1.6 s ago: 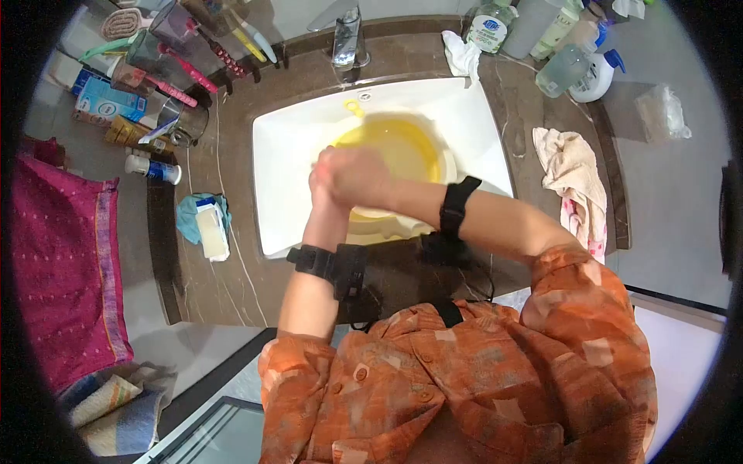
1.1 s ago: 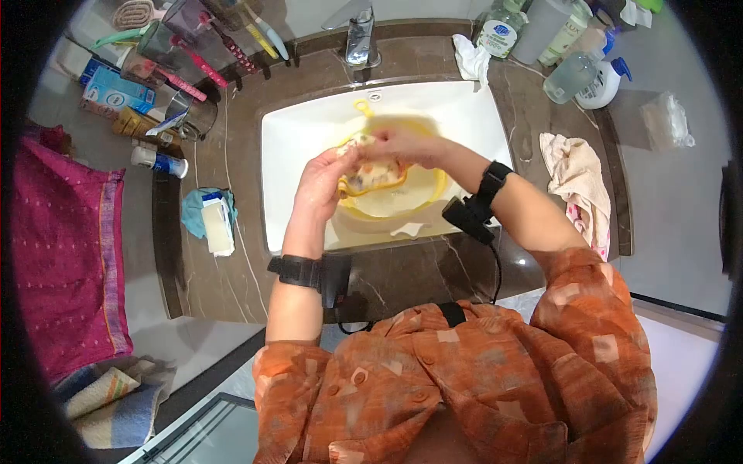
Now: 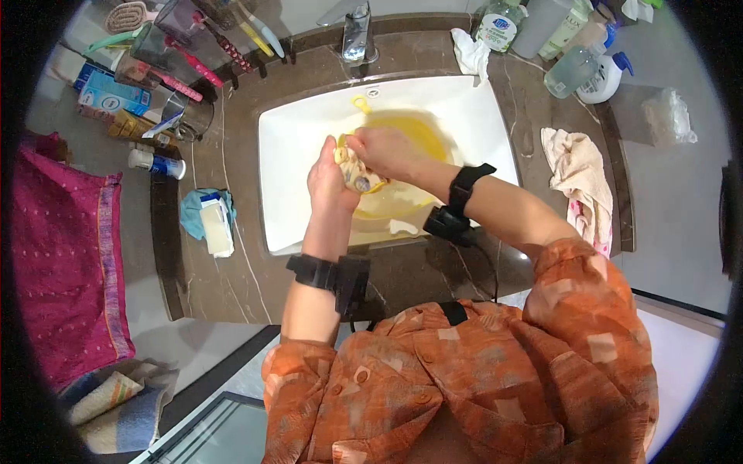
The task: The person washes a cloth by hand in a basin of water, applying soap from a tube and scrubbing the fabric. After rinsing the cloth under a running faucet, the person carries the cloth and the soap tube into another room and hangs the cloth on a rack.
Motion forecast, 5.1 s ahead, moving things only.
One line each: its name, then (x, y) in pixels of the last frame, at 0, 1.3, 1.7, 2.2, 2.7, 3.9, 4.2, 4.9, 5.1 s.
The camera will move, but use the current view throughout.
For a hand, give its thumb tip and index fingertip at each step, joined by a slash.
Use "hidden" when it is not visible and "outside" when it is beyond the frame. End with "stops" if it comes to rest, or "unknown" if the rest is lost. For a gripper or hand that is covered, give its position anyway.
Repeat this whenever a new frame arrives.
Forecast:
small yellow patterned cloth: (359, 171) (364, 188) (371, 181) (353, 163) (369, 185) (370, 167) (358, 166) (372, 162) (362, 169)
left hand: (324, 144)/(340, 138) (331, 140)/(344, 142) (354, 158)/(356, 156) (330, 157)/(326, 152) (326, 143)/(343, 139) (321, 138)/(328, 147) (337, 143)/(352, 147) (345, 151)/(351, 157) (348, 150)/(359, 145)
right hand: (350, 145)/(362, 155) (331, 151)/(341, 152) (337, 150)/(352, 157) (372, 153)/(366, 149) (329, 144)/(341, 152) (375, 160)/(375, 150) (342, 153)/(344, 153) (376, 155)/(378, 147) (338, 159)/(341, 158)

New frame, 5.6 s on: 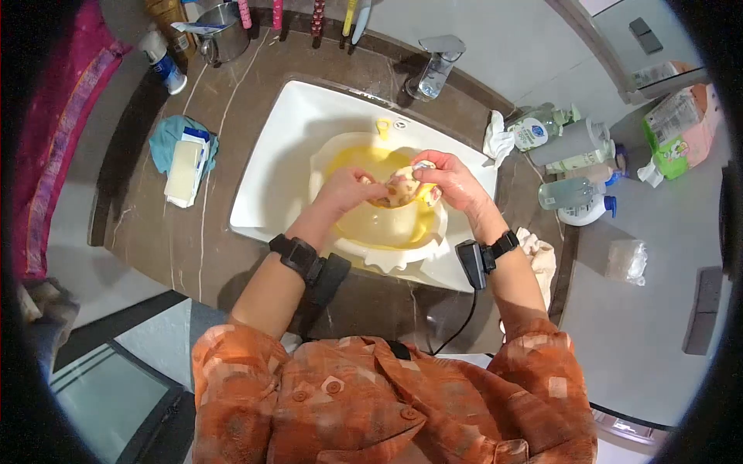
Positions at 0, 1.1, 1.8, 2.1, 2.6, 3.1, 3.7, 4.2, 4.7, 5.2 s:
small yellow patterned cloth: (404, 187) hidden (400, 189) (383, 196) (372, 200) (369, 198) (388, 193) (363, 167) (375, 190) (384, 208)
left hand: (381, 193)/(372, 180) (363, 164)/(376, 171) (381, 173)/(376, 146) (380, 180)/(384, 177) (367, 153)/(373, 167) (369, 153)/(381, 165) (362, 180)/(361, 175) (351, 154)/(359, 157) (346, 155)/(359, 155) (368, 158)/(345, 150)
right hand: (416, 175)/(411, 170) (359, 173)/(368, 184) (415, 188)/(405, 176) (405, 192)/(396, 173) (377, 151)/(380, 166) (385, 153)/(381, 159) (401, 188)/(398, 177) (355, 163)/(358, 156) (350, 164)/(360, 166) (371, 201)/(377, 194)

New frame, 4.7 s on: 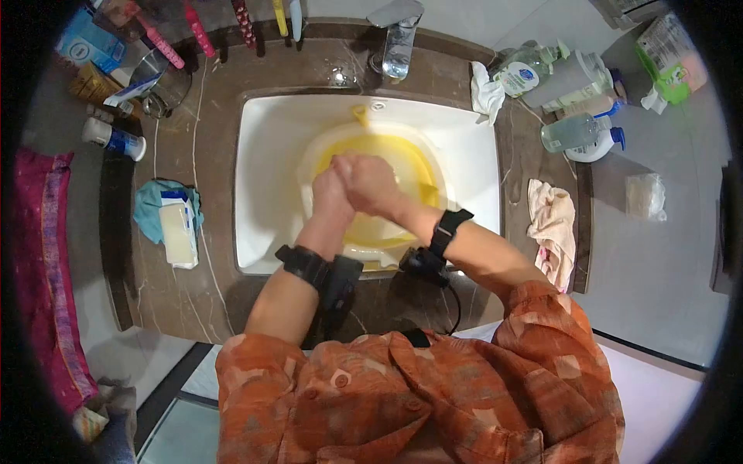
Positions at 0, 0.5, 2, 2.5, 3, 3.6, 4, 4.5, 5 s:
small yellow patterned cloth: (371, 184) (386, 195) (365, 181) (346, 189) (354, 191) (363, 174) (366, 230) (329, 212) (295, 195)
left hand: (328, 161)/(342, 158) (352, 156)/(327, 152) (334, 163)/(333, 154) (334, 167)/(343, 167) (330, 175)/(315, 162) (384, 199)/(372, 166) (381, 213)/(377, 203) (365, 222)/(360, 217) (298, 221)/(288, 204)
right hand: (335, 173)/(346, 169) (370, 193)/(374, 183) (378, 167)/(385, 163) (344, 199)/(339, 186) (376, 205)/(375, 195) (373, 162)/(359, 149) (373, 210)/(342, 188) (368, 220)/(362, 200) (436, 195)/(448, 172)

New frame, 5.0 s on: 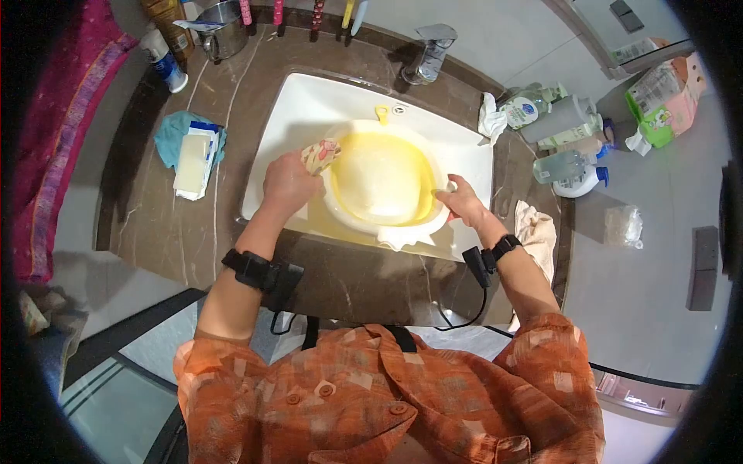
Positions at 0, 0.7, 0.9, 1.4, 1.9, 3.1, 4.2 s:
small yellow patterned cloth: (318, 157) (297, 174) (295, 173) (300, 161) (359, 150) (369, 184) (372, 174)
yellow and white basin: (384, 182) (477, 186) (486, 181) (387, 167) (395, 173) (380, 182) (379, 185)
left hand: (315, 179)/(308, 164) (301, 197)/(293, 181) (299, 197)/(289, 182) (307, 182)/(297, 161) (364, 174)/(350, 148) (375, 175)/(368, 169) (371, 171)/(370, 156)
right hand: (436, 193)/(448, 178) (509, 142)/(503, 124) (513, 130)/(501, 111) (447, 182)/(451, 164) (456, 176)/(448, 170) (415, 36)/(429, 29) (429, 179)/(434, 168)

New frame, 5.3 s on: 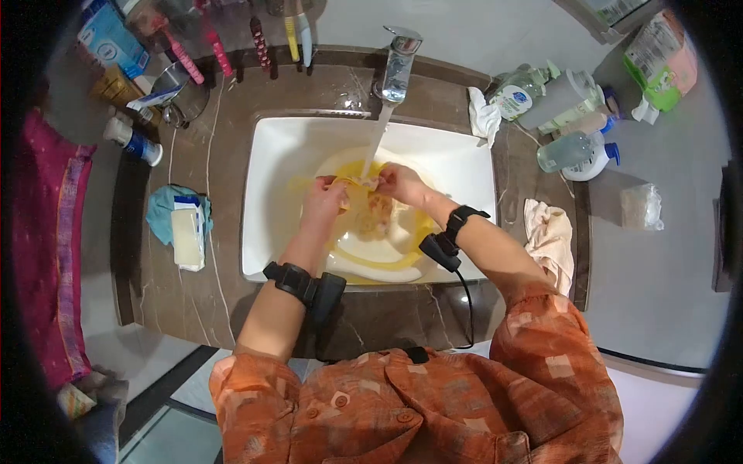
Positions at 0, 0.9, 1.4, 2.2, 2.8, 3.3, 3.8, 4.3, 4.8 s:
small yellow patterned cloth: (367, 200) (359, 202) (351, 213) (370, 195) (365, 198) (369, 233) (381, 220) (339, 209) (371, 206)
left hand: (345, 181)/(343, 176) (344, 183)/(347, 180) (340, 183)/(345, 188) (373, 215)/(367, 190) (340, 182)/(346, 182) (348, 196)/(357, 200) (348, 181)/(330, 170) (336, 188)/(348, 186) (346, 194)/(332, 185)
right hand: (372, 199)/(372, 178) (364, 187)/(369, 179) (345, 197)/(346, 196) (373, 193)/(361, 185) (371, 193)/(372, 179) (345, 196)/(358, 198) (378, 202)/(385, 199) (337, 195)/(338, 195) (382, 200)/(379, 193)

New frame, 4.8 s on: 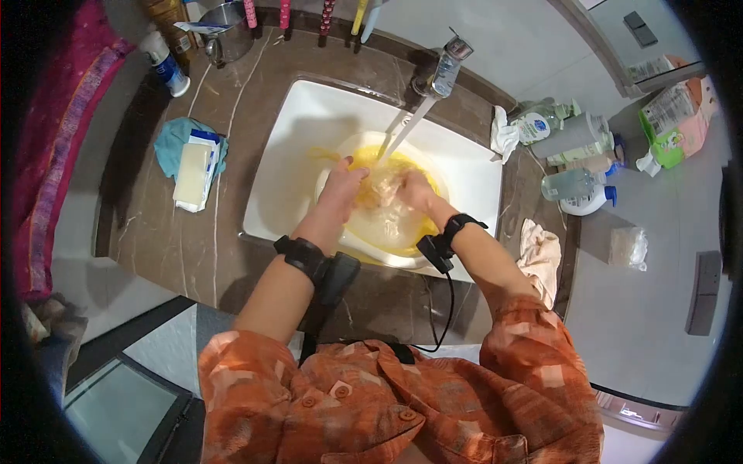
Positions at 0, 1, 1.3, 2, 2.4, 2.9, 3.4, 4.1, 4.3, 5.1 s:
small yellow patterned cloth: (384, 190) (378, 189) (381, 190) (390, 204) (378, 200) (409, 191) (410, 201) (378, 212) (386, 229) (396, 192)
left hand: (369, 171)/(353, 161) (364, 167)/(365, 170) (365, 182)/(364, 172) (370, 200)/(367, 195) (370, 185)/(359, 175) (396, 183)/(394, 180) (409, 207)/(407, 204) (368, 164)/(377, 169) (373, 174)/(384, 179) (393, 177)/(387, 177)
right hand: (394, 188)/(391, 182) (378, 189)/(379, 191) (396, 183)/(396, 181) (456, 62)/(457, 38) (403, 196)/(400, 186) (411, 173)/(408, 173) (407, 207)/(394, 191) (377, 174)/(377, 182) (369, 169)/(376, 179) (416, 169)/(419, 175)

